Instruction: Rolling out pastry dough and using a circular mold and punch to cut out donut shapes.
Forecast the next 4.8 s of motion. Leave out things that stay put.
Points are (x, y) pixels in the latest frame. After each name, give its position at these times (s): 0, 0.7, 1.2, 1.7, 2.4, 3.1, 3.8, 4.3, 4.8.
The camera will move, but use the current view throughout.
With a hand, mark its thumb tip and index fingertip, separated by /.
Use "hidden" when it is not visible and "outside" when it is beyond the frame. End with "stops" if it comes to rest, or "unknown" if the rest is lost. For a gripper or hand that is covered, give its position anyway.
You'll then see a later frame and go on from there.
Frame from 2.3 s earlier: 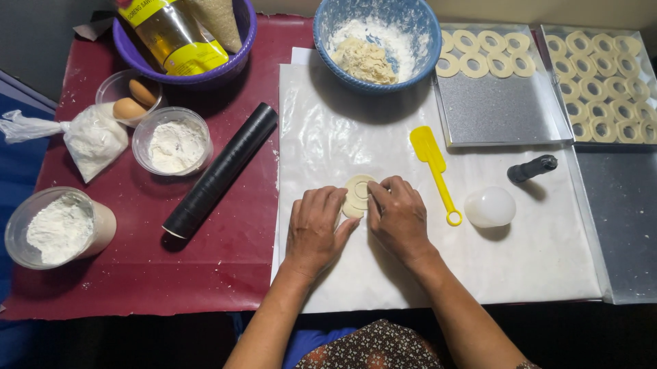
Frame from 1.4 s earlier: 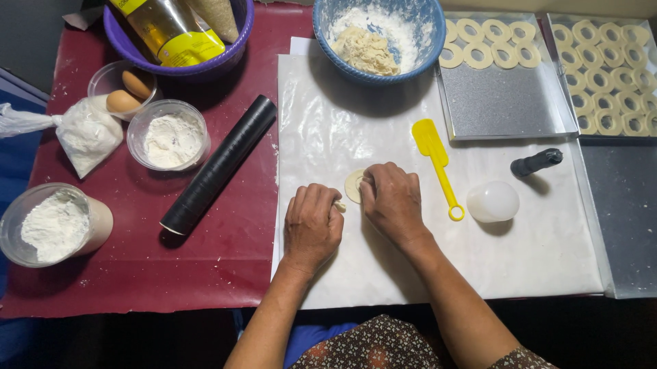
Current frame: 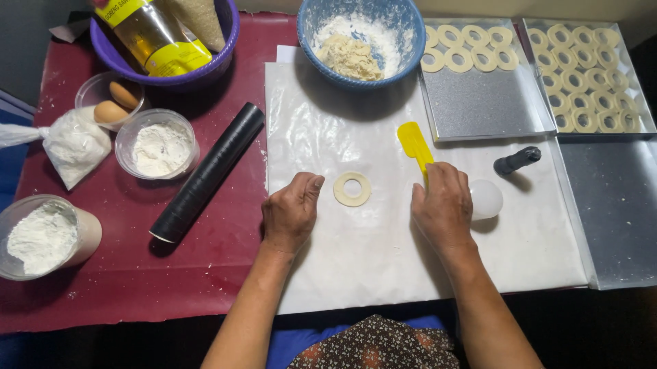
yellow plastic spatula: (423, 164) (422, 168) (396, 183) (396, 224) (383, 228) (400, 208) (385, 199) (384, 191) (380, 201)
left hand: (316, 179)/(314, 177) (311, 198)/(314, 174) stops
right hand: (418, 186)/(427, 165) (430, 183)/(427, 177) (398, 190)/(407, 198) (401, 237)/(410, 246) (393, 250)/(385, 229) (410, 229)/(404, 214) (399, 219)/(390, 205) (398, 211)/(389, 197) (390, 215)/(392, 195)

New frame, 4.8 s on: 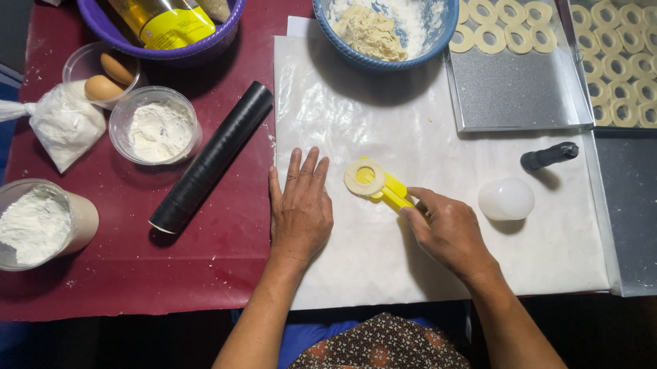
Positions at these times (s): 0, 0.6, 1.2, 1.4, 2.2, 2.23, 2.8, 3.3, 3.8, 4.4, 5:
yellow plastic spatula: (397, 195) (406, 196) (505, 134) (512, 112) (494, 96) (493, 96) (513, 94) (515, 95) (494, 118) (463, 185) (491, 177)
flat dough ring: (364, 176) (372, 170) (476, 96) (490, 78) (465, 73) stops
left hand: (320, 192)/(323, 161) (322, 193)/(325, 161) (320, 196)/(325, 166) (321, 197)/(326, 167) (321, 197)/(326, 167) (321, 197)/(326, 167) (321, 196)/(326, 167) (322, 196)/(326, 168) (320, 192)/(322, 166) (297, 191)/(302, 175) (364, 208)/(368, 173)
right hand: (406, 209)/(409, 188) (413, 215)/(409, 207) (503, 154)/(502, 145) (512, 131)/(515, 120) (497, 114)/(501, 96) (495, 114)/(499, 97) (517, 104)/(519, 94) (518, 108)/(521, 97) (504, 136)/(505, 119) (459, 205)/(466, 188) (399, 231)/(404, 196)

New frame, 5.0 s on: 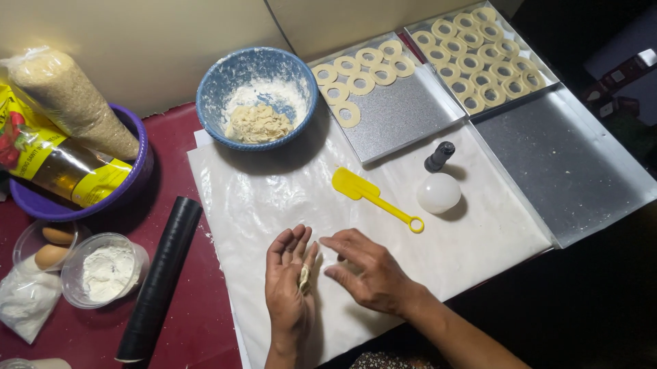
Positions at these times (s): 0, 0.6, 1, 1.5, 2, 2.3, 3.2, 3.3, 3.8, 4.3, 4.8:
small piece of dough: (305, 277) (310, 198) (275, 124) (275, 122) (274, 120) (274, 119) (277, 122) (281, 124) hidden hidden hidden
left hand: (298, 263)/(292, 231) (283, 171)/(284, 151) (287, 158)/(259, 112) (287, 155)/(270, 115) (276, 161)/(267, 120) (277, 160)/(263, 117) (275, 159)/(260, 117) (274, 160)/(259, 119) (299, 156)/(267, 120) (276, 222)/(297, 198) (300, 245)/(306, 215)
right hand: (327, 272)/(321, 240) (311, 201)/(305, 195) (285, 128)/(274, 114) (283, 137)/(280, 130) (277, 134)/(275, 128) (275, 127)/(280, 124) (272, 112)/(270, 112) (279, 116)/(275, 114) (315, 173)/(320, 202) (288, 242)/(282, 209) (290, 203)/(295, 172)

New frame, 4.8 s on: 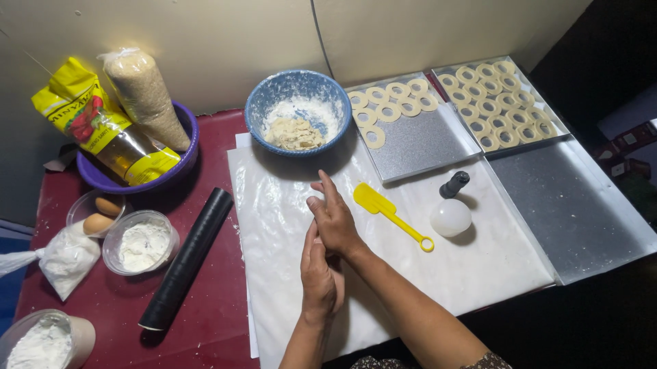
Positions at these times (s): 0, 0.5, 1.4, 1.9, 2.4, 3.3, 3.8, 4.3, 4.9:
left hand: (319, 238)/(326, 213) (312, 238)/(318, 207) (289, 225)/(305, 199) (310, 231)/(323, 205) (286, 241)/(304, 199) (292, 229)/(314, 203) (304, 231)/(306, 206) (308, 231)/(335, 209) (314, 229)/(319, 205)
right hand: (313, 199)/(321, 174) (323, 188)/(316, 180) (308, 214)/(309, 182) (293, 205)/(302, 163) (290, 254)/(300, 202) (290, 232)/(298, 187) (310, 204)/(315, 178) (303, 200)/(313, 164) (314, 224)/(321, 191)

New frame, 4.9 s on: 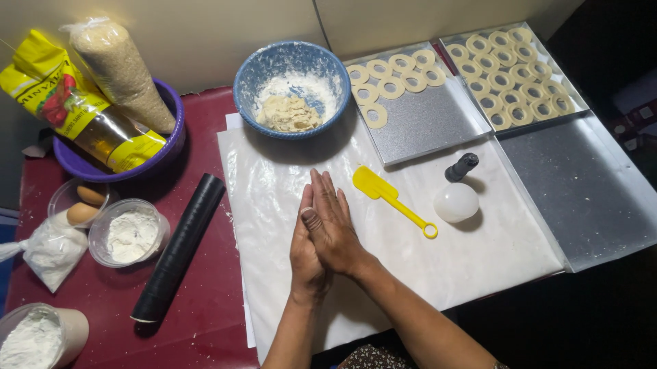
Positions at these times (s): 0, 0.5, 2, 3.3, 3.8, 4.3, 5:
small piece of dough: hidden hidden (305, 240) (320, 211) (323, 209) (314, 209) (316, 207)
left hand: (308, 214)/(313, 187) (278, 207)/(290, 176) (253, 203)/(267, 179) (311, 210)/(317, 207) (314, 207)/(317, 204) (313, 210)/(315, 202) (314, 206)/(316, 199)
right hand: (307, 208)/(315, 172) (300, 229)/(303, 183) (304, 253)/(299, 208) (329, 203)/(318, 208) (330, 206)/(326, 198) (324, 206)/(322, 202) (328, 208)/(324, 207)

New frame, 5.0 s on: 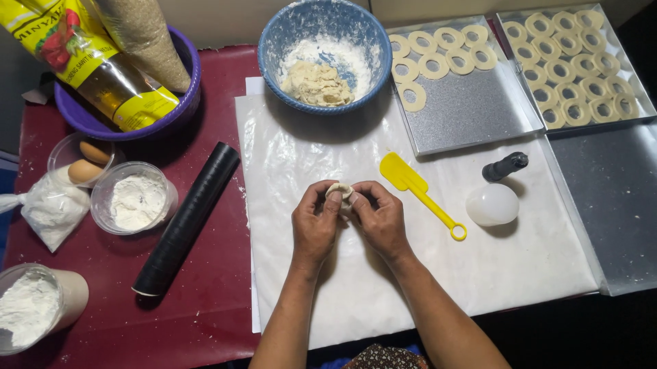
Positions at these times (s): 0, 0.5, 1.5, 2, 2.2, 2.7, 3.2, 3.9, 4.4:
small piece of dough: (340, 194) (341, 199) (345, 197) (350, 197) (349, 196) (346, 204) (348, 197) (351, 190) (353, 196)
left hand: (338, 193)/(341, 186) (341, 203)/(342, 201) (338, 194)/(343, 194) (347, 197)/(349, 202) (343, 193)/(348, 198) (342, 193)/(345, 197) (352, 201)/(349, 194) (349, 198)/(342, 188) (349, 198)/(351, 201)
right hand: (352, 196)/(348, 194) (351, 194)/(346, 198) (349, 196)/(342, 193) (356, 192)/(349, 194) (357, 189)/(348, 194) (351, 194)/(347, 195) (363, 187)/(355, 186) (361, 189)/(354, 185) (356, 191)/(348, 192)

